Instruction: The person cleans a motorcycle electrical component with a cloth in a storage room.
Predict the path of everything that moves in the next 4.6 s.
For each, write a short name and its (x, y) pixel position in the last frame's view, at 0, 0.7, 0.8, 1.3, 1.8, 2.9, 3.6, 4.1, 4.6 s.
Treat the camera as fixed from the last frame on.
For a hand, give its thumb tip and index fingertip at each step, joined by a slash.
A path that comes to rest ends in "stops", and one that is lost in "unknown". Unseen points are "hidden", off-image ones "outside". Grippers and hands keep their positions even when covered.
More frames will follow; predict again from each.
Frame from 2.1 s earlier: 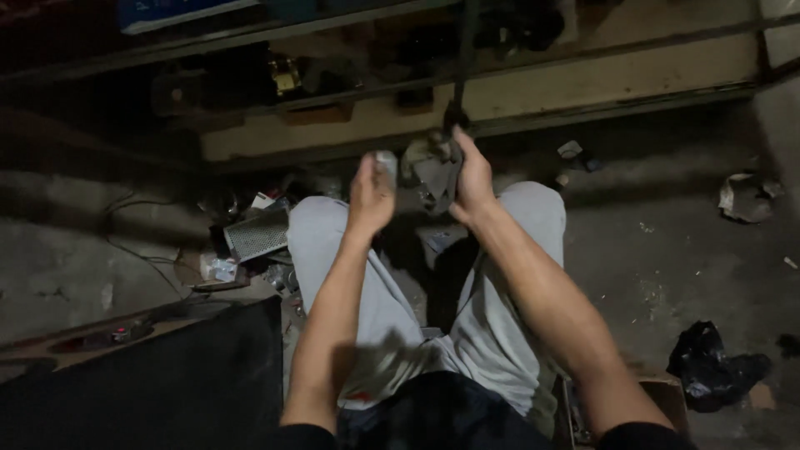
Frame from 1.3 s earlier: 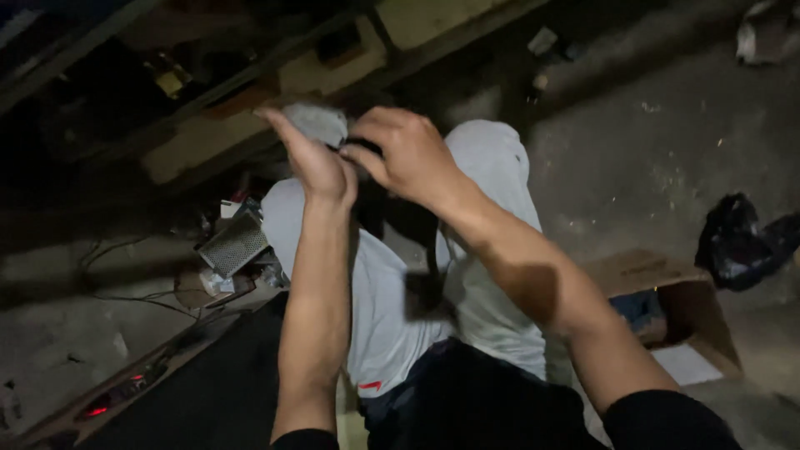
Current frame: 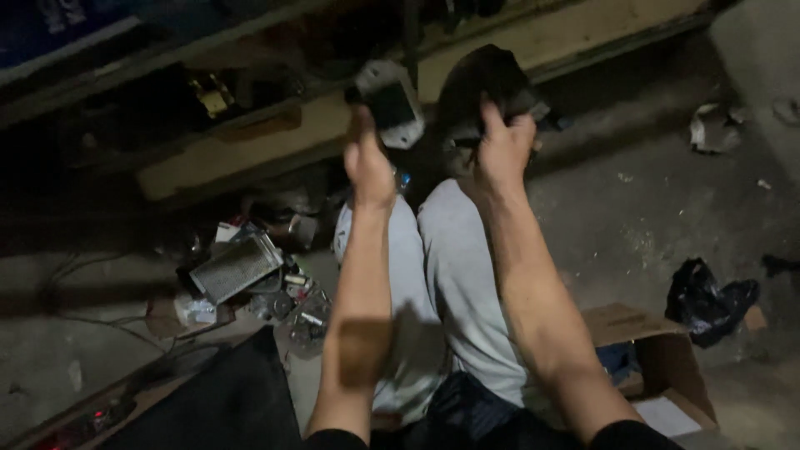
dirty grey-green cloth: (488, 87) (458, 84) (469, 79) (439, 90) (392, 96) (414, 71) (435, 121) (460, 101) (427, 129)
silver finned voltage regulator: (389, 105) (447, 139) (449, 137) (439, 138) (407, 123) (417, 112) (390, 112) (397, 124) (403, 124)
left hand: (365, 118)/(378, 100) (434, 113)/(438, 117) (413, 110)/(423, 100) (413, 104)/(410, 89) (384, 115)/(387, 100) (418, 103)/(412, 92) (369, 98)/(382, 89) (374, 106)/(386, 100) (374, 100)/(406, 90)
right hand: (480, 98)/(477, 87) (480, 85)/(477, 109) (485, 93)/(472, 121) (437, 95)/(423, 113) (404, 124)/(392, 96) (411, 95)/(411, 69) (455, 103)/(451, 78) (456, 96)/(454, 80) (414, 138)/(418, 99)

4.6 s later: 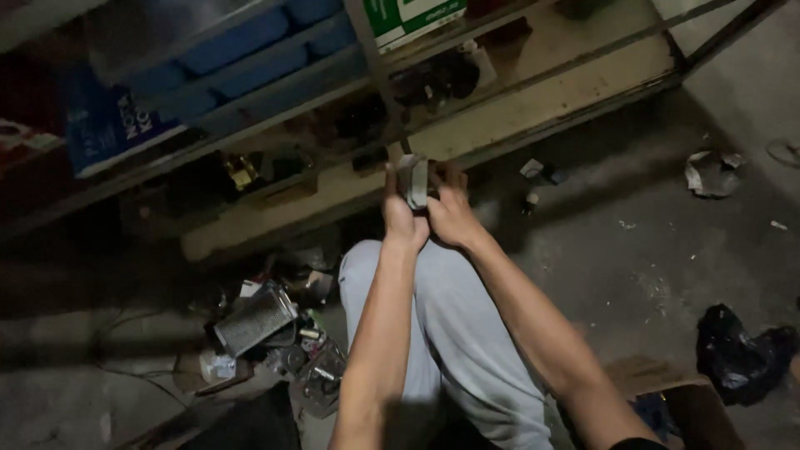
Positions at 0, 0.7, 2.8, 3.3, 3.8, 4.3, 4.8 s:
dirty grey-green cloth: (435, 184) (452, 208) (435, 174) (455, 183) (464, 184) (477, 195) (490, 191)
silver finned voltage regulator: (414, 181) (496, 168) hidden hidden hidden hidden hidden
left hand: (388, 163)/(414, 153) (429, 155)/(443, 147) (460, 169)/(449, 150) (482, 185)/(466, 161) (490, 185)/(472, 155) (504, 197)/(489, 164) (518, 197)/(503, 160)
right hand: (423, 192)/(426, 159) (489, 199)/(519, 140) unknown

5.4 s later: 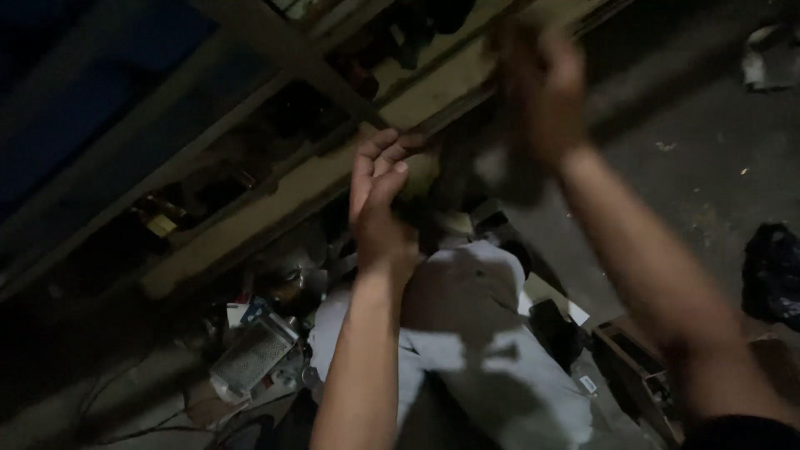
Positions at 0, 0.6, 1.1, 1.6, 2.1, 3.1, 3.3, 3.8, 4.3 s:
dirty grey-green cloth: (421, 185) (594, 192) (785, 334) (580, 345) (550, 345) (580, 305) (598, 300) (534, 211) (409, 152)
black ignition module with connectors: hidden (553, 316) (553, 316) (553, 316) (544, 297) (576, 259) (597, 237) (470, 170) (332, 205)
left hand: (399, 168)/(395, 133) (471, 219)/(450, 183) (426, 236)/(415, 213) (400, 234)/(388, 202) (392, 232)/(376, 207) (409, 243)/(393, 216) (416, 267)/(405, 241) (406, 306)/(339, 246) (339, 258)/(274, 237)
right hand: (514, 46)/(510, 17) (633, 185)/(621, 168) outside (579, 354)/(588, 366) (547, 323)/(550, 313) (599, 274)/(577, 276) (626, 264)/(592, 270) (519, 166)/(500, 159) (382, 133)/(378, 136)

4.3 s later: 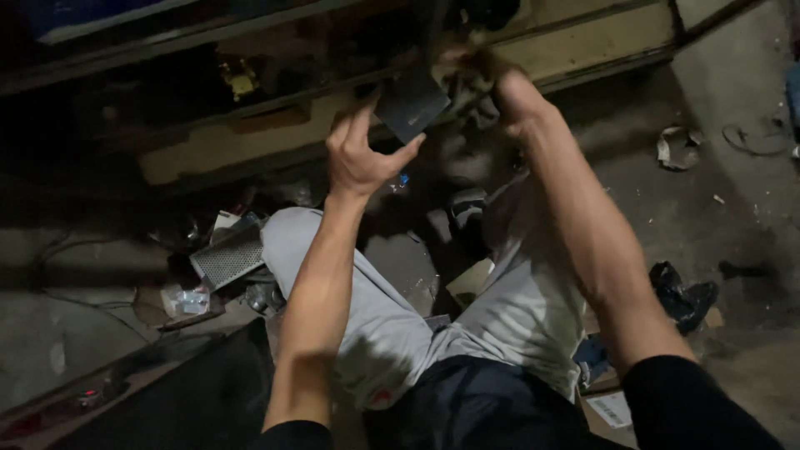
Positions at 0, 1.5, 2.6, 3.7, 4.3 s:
dirty grey-green cloth: (472, 94) (451, 111) (467, 99) (479, 93) (449, 92)
black ignition module with connectors: (411, 104) (406, 116) (432, 150) (426, 126) (410, 117)
left hand: (418, 136)/(380, 94) (423, 141)/(381, 82) (444, 170)/(427, 100) (407, 136)/(407, 106) (410, 123)/(399, 82)
right hand: (468, 66)/(447, 77) (430, 122)/(443, 108) (450, 97)/(456, 86) (479, 79)/(455, 77) (447, 93)/(435, 108)

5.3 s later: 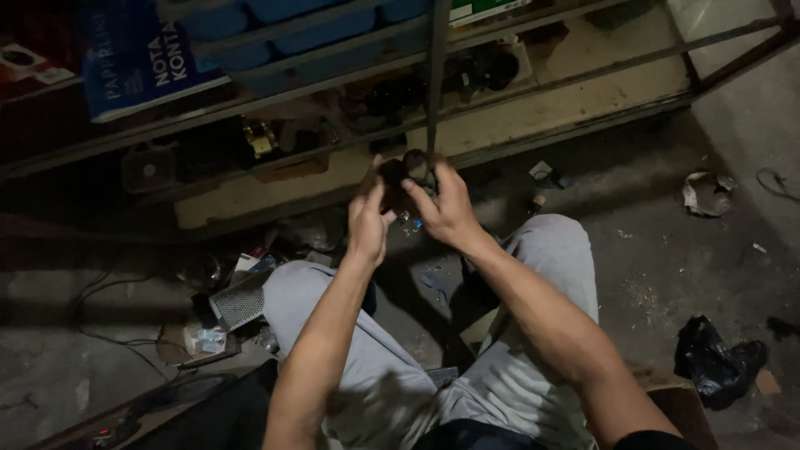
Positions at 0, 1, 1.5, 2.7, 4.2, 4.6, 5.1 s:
dirty grey-green cloth: (420, 167) (411, 186) (434, 156) (399, 185) (426, 177) (428, 219) (446, 168)
black ignition module with connectors: (394, 180) (379, 183) (377, 174) (383, 192) (417, 205) (411, 187) (386, 192)
left hand: (379, 183)/(379, 159) (356, 179)/(378, 162) (344, 178)/(377, 165) (392, 193)/(398, 177) (404, 212)/(408, 182) (391, 185)/(390, 155) (376, 190)/(379, 173)
right hand: (408, 182)/(417, 157) (405, 203)/(411, 185) (435, 177)/(434, 158) (411, 198)/(410, 177) (442, 157)/(431, 152) (443, 166)/(420, 160) (464, 165)/(464, 152)

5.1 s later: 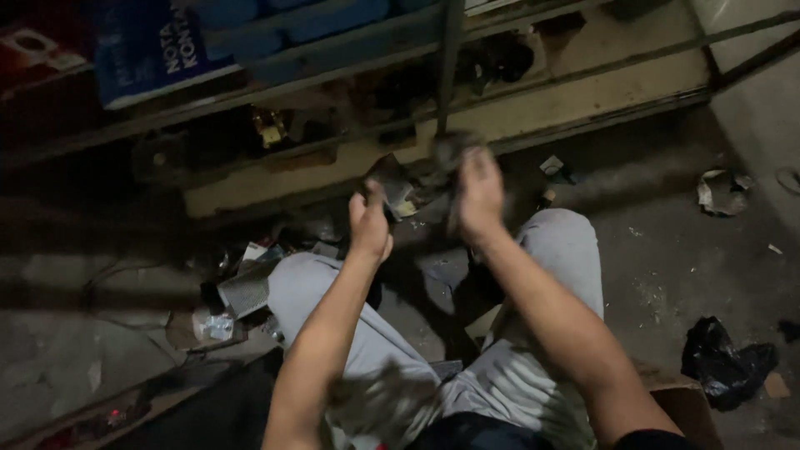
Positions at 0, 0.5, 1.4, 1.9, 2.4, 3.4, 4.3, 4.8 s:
dirty grey-green cloth: (452, 162) (423, 201) (436, 175) (410, 197) (422, 205) (450, 178) (413, 203) (420, 211)
black ignition module with connectors: (391, 186) (407, 212) (381, 197) (386, 197) (404, 212) (400, 197) (383, 187) (394, 201)
left hand: (381, 184)/(384, 167) (386, 187)/(411, 197) (355, 182)/(378, 180) (350, 181)/(375, 176) (384, 181)/(391, 174) (365, 179)/(402, 164) (360, 173)/(364, 155) (380, 181)/(384, 158)
right hand: (470, 159)/(471, 147) (414, 211)/(416, 191) (421, 176)/(432, 161) (418, 204)/(407, 190) (418, 222)/(414, 206) (431, 166)/(441, 159) (408, 223)/(402, 196) (409, 231)/(410, 198)

